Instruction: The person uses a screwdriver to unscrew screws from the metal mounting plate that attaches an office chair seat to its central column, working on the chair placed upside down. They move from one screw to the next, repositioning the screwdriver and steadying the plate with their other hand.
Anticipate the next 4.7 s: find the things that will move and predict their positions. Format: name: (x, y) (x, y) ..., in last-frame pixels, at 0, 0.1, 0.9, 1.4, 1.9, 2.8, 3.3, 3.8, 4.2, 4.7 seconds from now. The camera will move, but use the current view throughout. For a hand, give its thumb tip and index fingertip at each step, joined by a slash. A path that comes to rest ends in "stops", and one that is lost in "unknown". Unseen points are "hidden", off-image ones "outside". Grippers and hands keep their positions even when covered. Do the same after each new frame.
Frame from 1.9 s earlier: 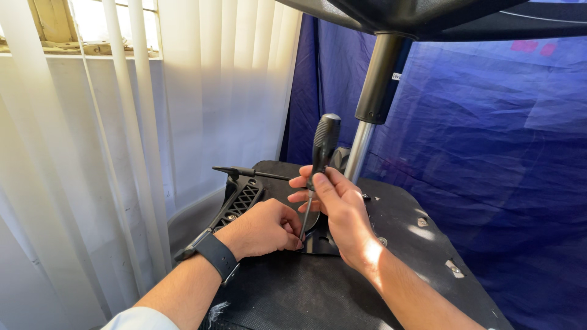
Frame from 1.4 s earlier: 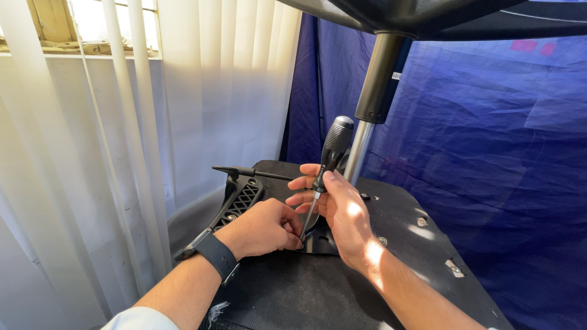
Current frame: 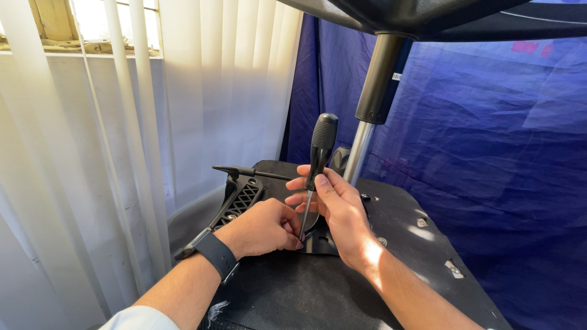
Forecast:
right hand: (322, 172)/(297, 171) (318, 175)/(298, 175) (318, 175)/(296, 176) (301, 184)/(308, 183) (314, 176)/(297, 178) (316, 178)/(293, 171) (304, 182)/(301, 179) (308, 178)/(308, 177) (317, 166)/(317, 146) (314, 163)/(316, 115)

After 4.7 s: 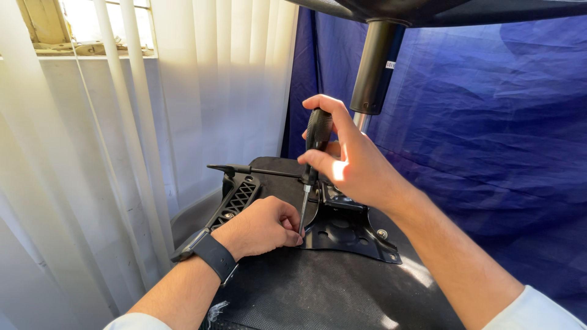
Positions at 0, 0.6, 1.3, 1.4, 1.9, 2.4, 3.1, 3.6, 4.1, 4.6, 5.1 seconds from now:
right hand: (308, 158)/(308, 108) (306, 155)/(297, 117) (297, 154)/(299, 121) (295, 156)/(300, 125) (311, 136)/(308, 124) (299, 142)/(305, 128) (293, 131)/(291, 126) (311, 126)/(302, 122) (313, 133)/(308, 122) stops

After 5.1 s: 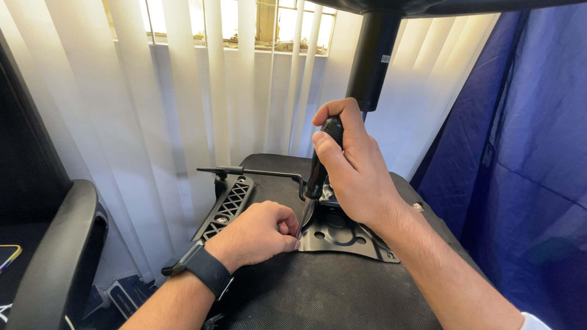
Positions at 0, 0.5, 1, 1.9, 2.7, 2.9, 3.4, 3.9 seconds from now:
black-handled screwdriver: (318, 171) (320, 171) (314, 169) (294, 168) stops
left hand: (293, 247)/(291, 241) (293, 249)/(292, 243) (293, 248)/(289, 243) (287, 245)/(287, 240) (278, 242)/(277, 236) (278, 242)/(279, 235) (276, 242)/(276, 235) (275, 240)/(273, 235)
right hand: (321, 136)/(320, 125) (321, 137)/(321, 127) (310, 132)/(311, 127) (279, 106)/(281, 121) (287, 93)/(281, 130) (298, 107)/(285, 129) (297, 107)/(294, 130) (305, 105)/(299, 121)

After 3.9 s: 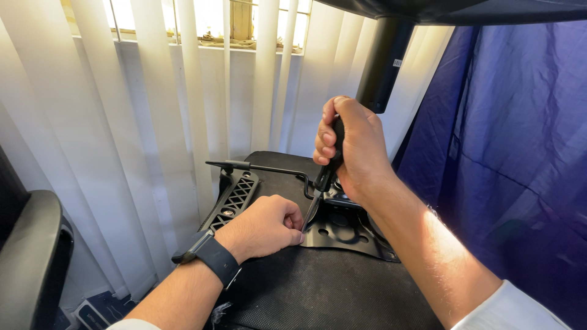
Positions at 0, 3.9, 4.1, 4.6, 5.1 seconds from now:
silver screw: hidden (288, 233) (286, 232) (289, 236) (298, 241)
left hand: (300, 239)/(296, 234) (70, 249)/(46, 253) (75, 252)/(48, 257) (154, 225)/(139, 222) (292, 232)/(300, 224)
right hand: (336, 105)/(332, 120) (353, 104)/(339, 124) (349, 105)/(335, 123) (346, 95)/(341, 112) (328, 83)/(324, 116)

